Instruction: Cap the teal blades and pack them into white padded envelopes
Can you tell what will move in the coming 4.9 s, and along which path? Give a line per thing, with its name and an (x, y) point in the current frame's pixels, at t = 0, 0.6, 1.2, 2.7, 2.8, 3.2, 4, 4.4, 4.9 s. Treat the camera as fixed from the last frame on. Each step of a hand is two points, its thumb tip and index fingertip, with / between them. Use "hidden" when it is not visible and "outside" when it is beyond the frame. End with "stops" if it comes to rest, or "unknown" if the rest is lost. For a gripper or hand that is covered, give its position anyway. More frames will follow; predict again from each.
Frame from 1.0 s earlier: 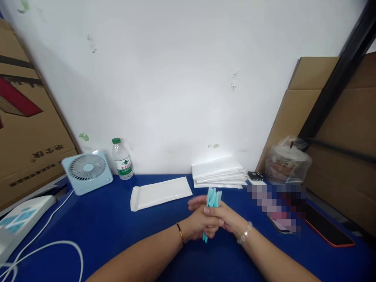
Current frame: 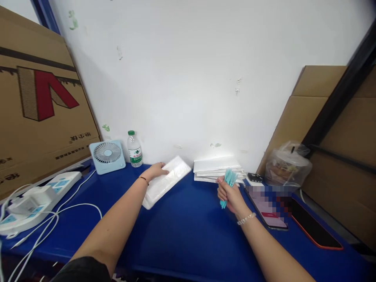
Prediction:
bunch of teal blades: (227, 188) (222, 192) (222, 189) (193, 155) (186, 158) (182, 159) hidden hidden hidden
white padded envelope: (167, 181) (187, 186) (188, 191) (172, 189) (172, 190) (169, 188) (144, 208) (161, 202) (174, 191)
right hand: (220, 178)/(218, 182) (212, 187)/(221, 194) (211, 191)/(215, 188) (182, 148)/(183, 152) (176, 152)/(179, 154) (180, 144)/(177, 146) (186, 184)/(177, 167) (190, 171)/(189, 170) (210, 168)/(214, 175)

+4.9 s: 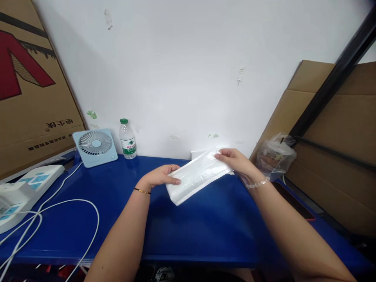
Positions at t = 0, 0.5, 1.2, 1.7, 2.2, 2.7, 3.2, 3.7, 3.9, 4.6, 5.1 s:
white padded envelope: (199, 176) (195, 186) (184, 181) (173, 157) (180, 162) stops
white padded envelope: hidden hidden hidden (218, 151) (221, 154) (207, 173) (211, 175) (207, 172) (197, 172) (192, 151) (160, 162)
bunch of teal blades: hidden hidden hidden hidden hidden hidden hidden (227, 220) (215, 214) (202, 192) (199, 194)
left hand: (182, 185)/(185, 176) (181, 177)/(180, 166) (183, 189)/(187, 177) (171, 164)/(174, 157) (202, 157)/(204, 153) (179, 171)/(187, 166) (190, 155)/(195, 154) (185, 144)/(191, 147) (171, 145)/(178, 145) (178, 127)/(187, 126) (130, 154)/(138, 151)
right hand: (214, 157)/(217, 163) (210, 183)/(212, 179) (221, 172)/(219, 162) (216, 176)/(212, 168) (224, 169)/(219, 168) (219, 172)/(217, 172) (216, 176)/(215, 181) (211, 214)/(203, 180) (204, 211)/(200, 182) (204, 196)/(197, 181) (208, 195)/(199, 185)

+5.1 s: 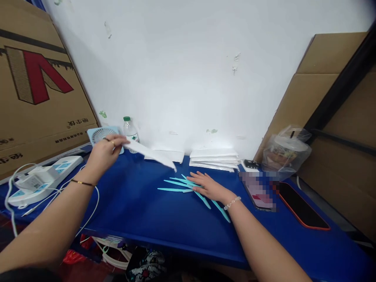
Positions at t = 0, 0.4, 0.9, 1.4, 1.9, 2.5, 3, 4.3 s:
white padded envelope: (150, 154) (147, 169) stops
bunch of teal blades: (189, 187) (193, 189) (198, 190) (197, 191) (199, 192) (192, 192) stops
teal blade: hidden hidden hidden hidden hidden (199, 185) (188, 174) (191, 173)
teal blade: hidden hidden hidden hidden hidden hidden (195, 186) (190, 175)
clear plastic blade cap: hidden hidden hidden hidden hidden (210, 185) (210, 180) (210, 177)
left hand: (121, 145)/(129, 143) (141, 176)/(148, 170) (185, 192)/(191, 175) (193, 195)/(196, 186) (200, 199)/(202, 185) (193, 182)/(192, 184) (184, 173)/(185, 173) (188, 176)/(189, 173)
right hand: (194, 188)/(188, 179) (217, 200)/(218, 193) (216, 186)/(214, 187) (228, 206)/(225, 203) (211, 201)/(209, 186) (208, 185)/(209, 186) (212, 180)/(213, 181) (213, 176)/(212, 174)

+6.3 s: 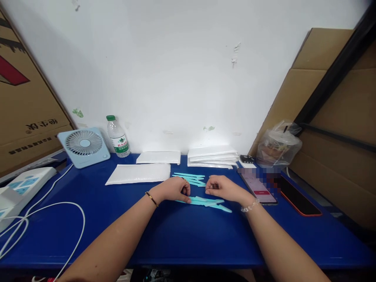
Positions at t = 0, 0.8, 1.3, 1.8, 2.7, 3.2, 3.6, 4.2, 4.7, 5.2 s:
teal blade: hidden (202, 198) (195, 182) hidden hidden hidden hidden hidden hidden hidden
teal blade: hidden (211, 205) (211, 205) (203, 197) hidden hidden hidden hidden hidden hidden
teal blade: hidden (196, 207) (196, 207) (196, 207) (194, 201) (193, 181) hidden hidden hidden hidden
teal blade: hidden hidden hidden hidden hidden hidden (190, 178) (195, 188) (188, 189) (188, 189)
left hand: (191, 200)/(188, 196) (196, 186)/(194, 184) (189, 180)/(189, 183) (200, 192)/(199, 191) (198, 192)/(195, 195) (192, 178)/(192, 183) (189, 176)/(190, 180) (195, 190)/(194, 191) (191, 185)/(189, 182) (188, 183)/(186, 185)
right hand: (206, 192)/(208, 193) (216, 200)/(217, 196) (216, 183)/(219, 184) (217, 204)/(218, 202) (206, 202)/(207, 201) (215, 173)/(212, 171) (213, 169)/(212, 172) (215, 177)/(216, 179) (216, 186)/(216, 186) (210, 182)/(211, 183)

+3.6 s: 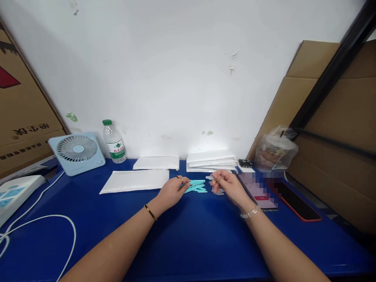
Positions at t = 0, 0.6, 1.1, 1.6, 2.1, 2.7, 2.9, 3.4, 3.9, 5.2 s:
teal blade: (193, 186) (198, 196) (191, 198) stops
teal blade: hidden hidden hidden (194, 188) (197, 191) (200, 199) stops
clear plastic blade cap: hidden hidden (216, 190) (210, 188) (206, 191) hidden hidden hidden hidden hidden
left hand: (190, 183)/(190, 187) (196, 198)/(195, 199) (192, 193)/(189, 189) (188, 190)/(186, 192) (191, 194)/(190, 195) (187, 189)/(187, 189) (188, 188)/(186, 189) (187, 184)/(187, 186) stops
right hand: (215, 175)/(213, 178) (216, 184)/(217, 186) (217, 192)/(217, 192) (211, 188)/(212, 189) (207, 194)/(207, 195) (221, 190)/(220, 191) (215, 189)/(215, 191) (215, 186)/(216, 186) (213, 187)/(214, 186) (215, 182)/(212, 181)

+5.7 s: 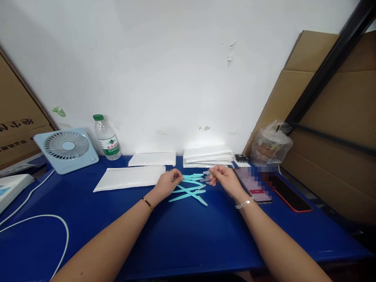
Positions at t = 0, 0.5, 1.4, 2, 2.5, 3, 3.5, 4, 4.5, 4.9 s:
clear plastic blade cap: hidden hidden hidden hidden hidden (202, 181) (204, 174) (202, 179) hidden hidden
left hand: (182, 177)/(181, 179) (187, 186)/(184, 188) (184, 184)/(182, 186) (183, 185)/(182, 186) (186, 185)/(183, 187) (181, 179)/(182, 175) (179, 175)/(178, 180) (183, 177)/(182, 182) (182, 182)/(181, 181) (180, 177)/(179, 181)
right hand: (211, 169)/(211, 174) (207, 174)/(209, 179) (207, 186)/(207, 186) (203, 186)/(202, 185) (202, 188)/(200, 186) (207, 181)/(204, 182) (209, 174)/(207, 177) (206, 179)/(204, 181) (213, 178)/(211, 180) (212, 172)/(210, 173)

